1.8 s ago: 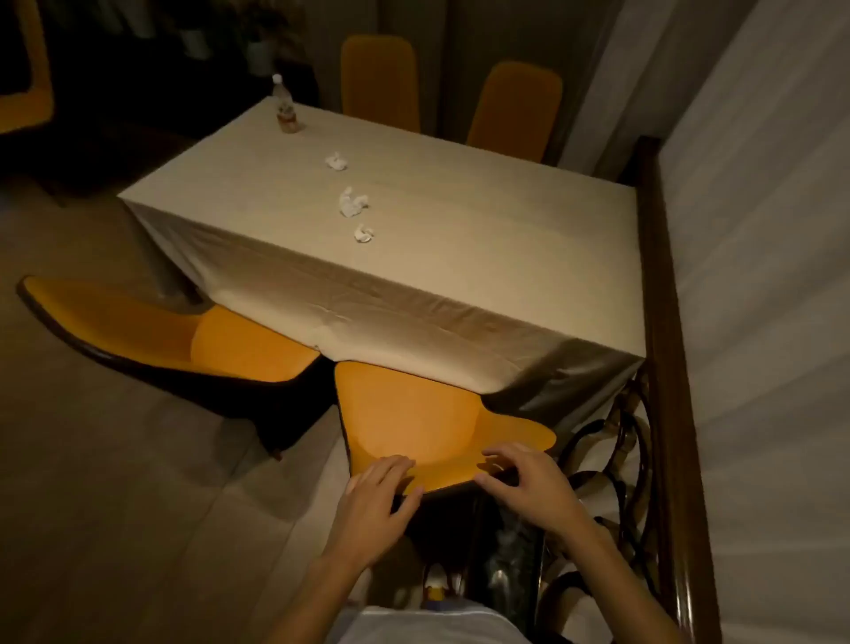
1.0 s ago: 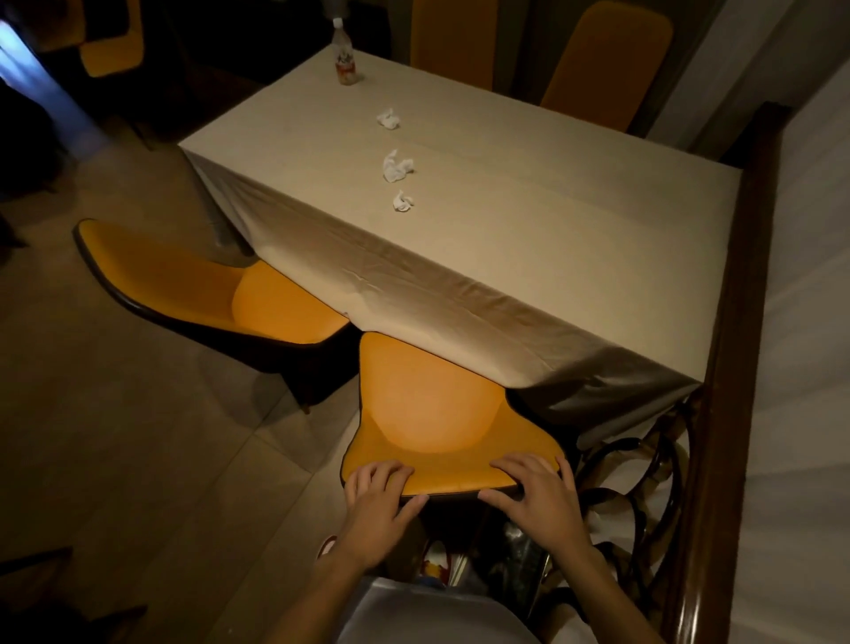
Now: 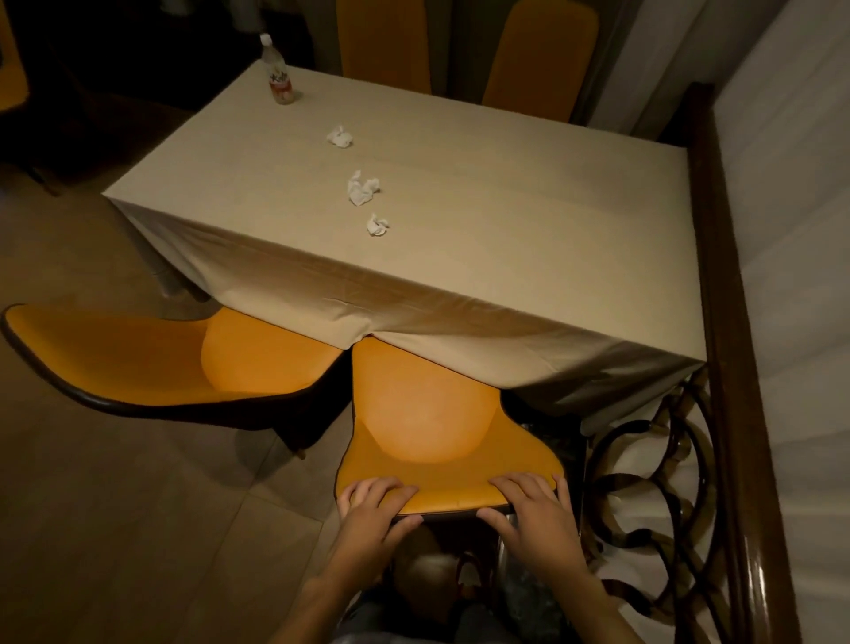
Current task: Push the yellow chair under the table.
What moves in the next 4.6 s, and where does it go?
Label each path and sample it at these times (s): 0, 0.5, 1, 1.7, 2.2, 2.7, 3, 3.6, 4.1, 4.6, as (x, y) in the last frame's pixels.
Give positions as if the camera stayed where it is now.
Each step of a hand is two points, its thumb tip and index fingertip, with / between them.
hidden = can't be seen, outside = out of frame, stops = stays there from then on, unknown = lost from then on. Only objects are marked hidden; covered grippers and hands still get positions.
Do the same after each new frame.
yellow chair with black back: (438, 441) (433, 437) (433, 398) (435, 375) (444, 354) (451, 333) (452, 331) (450, 322) (460, 325) (460, 325)
left hand: (418, 512)/(419, 486) (405, 496)/(409, 482) (384, 429)/(394, 415) (382, 377)/(393, 367) (399, 338)/(407, 333) (414, 292)/(421, 293) (418, 280)/(423, 276) (415, 276)/(421, 276) (346, 303)/(354, 296) (166, 368)/(178, 357)
right hand: (483, 506)/(489, 479) (469, 495)/(481, 474) (443, 442)/(459, 432) (434, 392)/(451, 391) (449, 351)/(465, 353) (460, 302)/(474, 309) (465, 295)/(478, 303) (469, 291)/(475, 291) (405, 310)/(413, 296) (229, 365)/(248, 338)

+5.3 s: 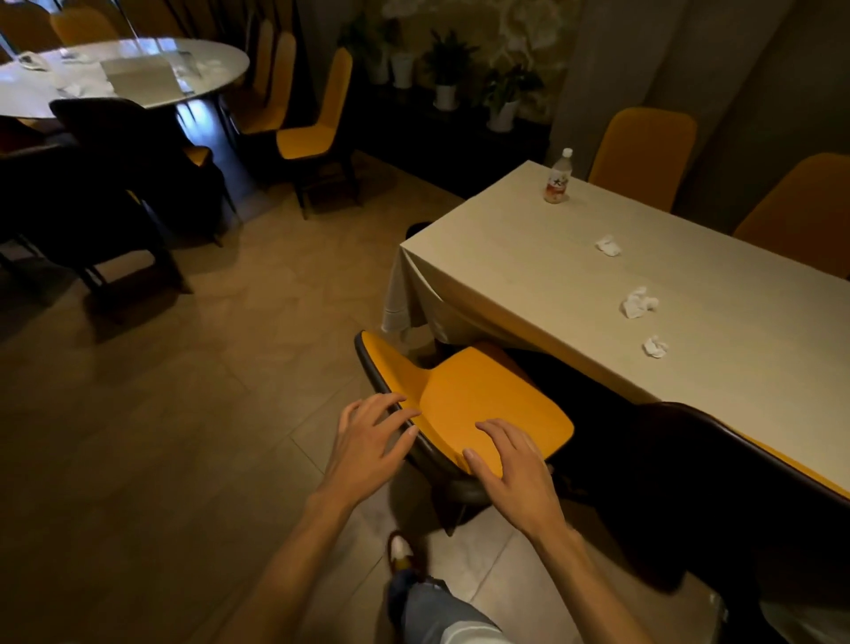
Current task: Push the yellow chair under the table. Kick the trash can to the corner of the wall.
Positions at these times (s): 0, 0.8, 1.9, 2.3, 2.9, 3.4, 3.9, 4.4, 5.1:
yellow chair with black back: (452, 414) (452, 414) (459, 417) (480, 404) (504, 396) (521, 390) (529, 392) (534, 384) (558, 386)
left hand: (411, 427)/(419, 412) (381, 357)/(391, 355) (380, 360)/(392, 363) (417, 343)/(426, 346) (466, 324)/(471, 326) (498, 308)/(500, 311) (515, 302)/(517, 304) (517, 290)/(521, 296) (416, 259)/(417, 261)
right hand: (468, 450)/(476, 423) (414, 375)/(430, 367) (403, 399)/(415, 401) (443, 373)/(452, 381) (497, 345)/(503, 354) (530, 327)/(535, 335) (550, 313)/(552, 321) (547, 314)/(554, 317) (459, 263)/(470, 266)

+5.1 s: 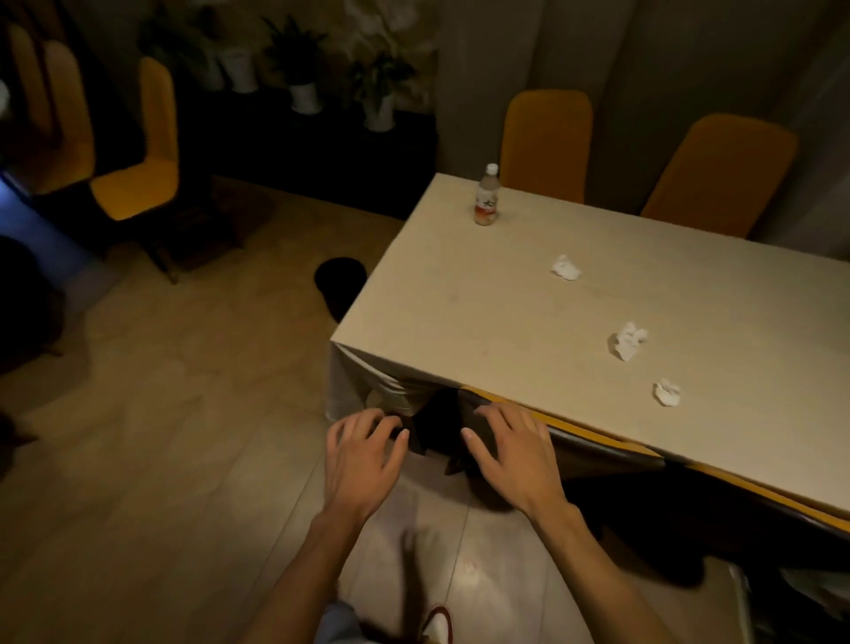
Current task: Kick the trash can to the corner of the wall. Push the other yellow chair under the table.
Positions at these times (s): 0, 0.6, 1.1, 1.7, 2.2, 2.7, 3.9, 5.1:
left hand: (400, 434)/(398, 427) (213, 394)/(217, 390) (155, 322)/(160, 319) (186, 188)/(192, 192) (209, 146)/(213, 149) (220, 93)/(225, 95) (375, 46)/(380, 53) (510, 52)/(516, 59)
right hand: (470, 428)/(477, 415) (261, 387)/(282, 374) (198, 316)/(218, 306) (223, 191)/(238, 187) (238, 144)/(250, 145) (243, 95)/(255, 97) (384, 51)/(394, 59) (508, 56)/(513, 65)

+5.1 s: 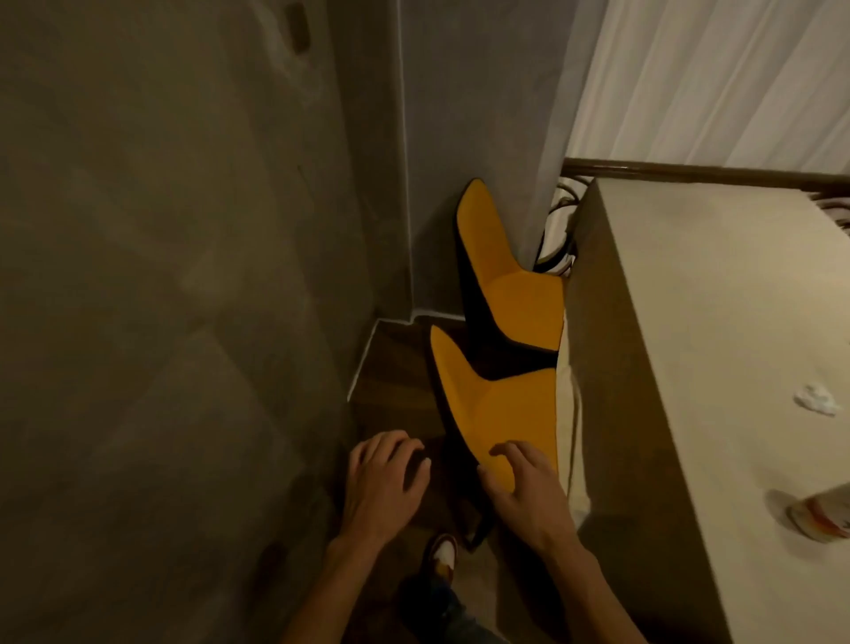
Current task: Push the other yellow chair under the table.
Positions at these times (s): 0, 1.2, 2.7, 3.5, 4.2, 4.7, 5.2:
yellow chair with black back: (494, 414) (494, 414) (519, 403) (559, 396) (590, 392) (604, 388) (617, 387)
left hand: (425, 462)/(420, 449) (446, 348)/(451, 353) (481, 336)/(487, 346) (529, 320)/(534, 336) (574, 313)/(579, 326) (603, 304)/(607, 321) (629, 298)/(628, 314)
right hand: (482, 467)/(490, 453) (470, 365)/(481, 375) (485, 359)/(499, 375) (536, 345)/(550, 368) (586, 331)/(593, 360) (616, 323)/(618, 354) (638, 317)/(638, 342)

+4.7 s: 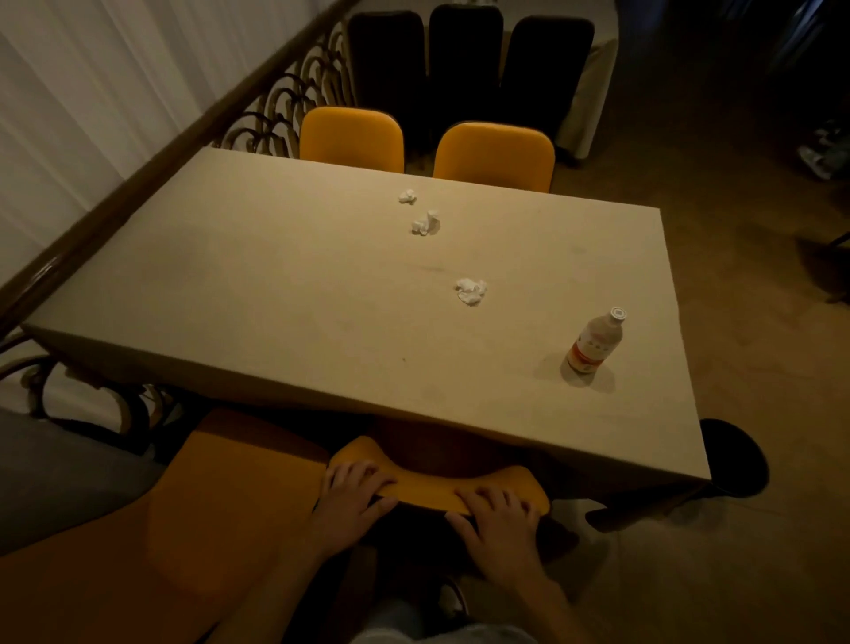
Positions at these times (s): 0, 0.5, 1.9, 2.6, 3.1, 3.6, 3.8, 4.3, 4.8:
yellow chair with black back: (438, 478) (429, 453) (410, 460) stops
yellow chair with black back: (159, 538) (159, 538) (159, 538) (159, 538) (159, 538) (159, 538) (159, 538) (159, 538) (165, 557)
left hand: (393, 497)/(396, 480) (384, 449)/(387, 443) (292, 512)/(301, 501) outside outside outside outside outside outside
right hand: (457, 510)/(458, 490) (439, 464)/(444, 456) (350, 501)/(354, 478) outside/(82, 636) outside outside outside outside outside

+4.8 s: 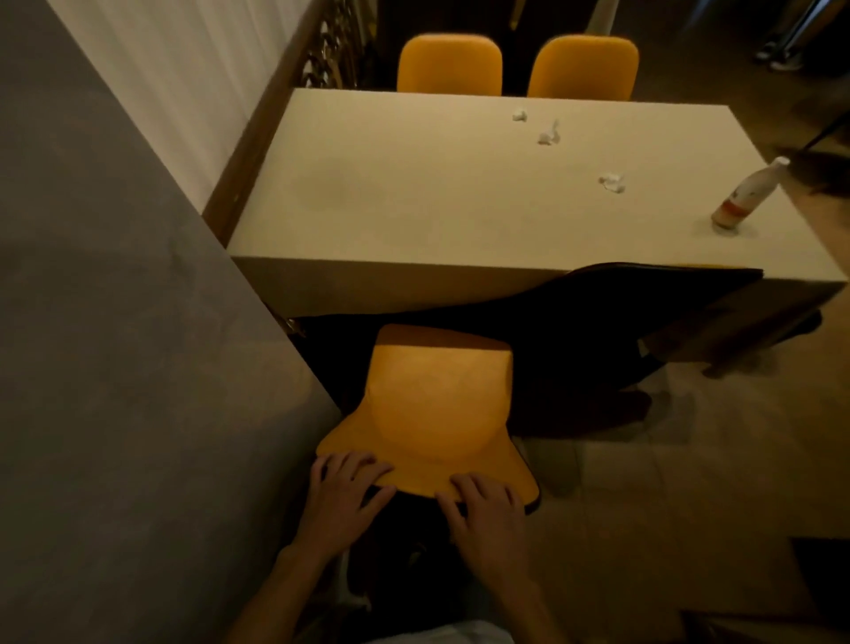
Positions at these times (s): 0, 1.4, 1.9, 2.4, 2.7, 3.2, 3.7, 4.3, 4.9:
yellow chair with black back: (433, 425) (441, 361) (452, 340) (453, 310) (451, 301) (452, 279) (454, 261) (456, 248) (452, 249)
left hand: (391, 485)/(392, 469) (414, 383)/(412, 384) (433, 345)/(427, 352) (438, 297)/(429, 307) (431, 287)/(425, 295) (431, 265)/(429, 276) (434, 257)/(431, 258) (434, 248)/(434, 254) (495, 243)/(492, 240)
right hand: (442, 494)/(448, 480) (461, 387)/(464, 386) (479, 344)/(478, 350) (475, 303)/(477, 310) (472, 290)/(475, 296) (473, 259)/(474, 269) (475, 241)/(475, 250) (480, 246)/(483, 249) (525, 251)/(538, 247)

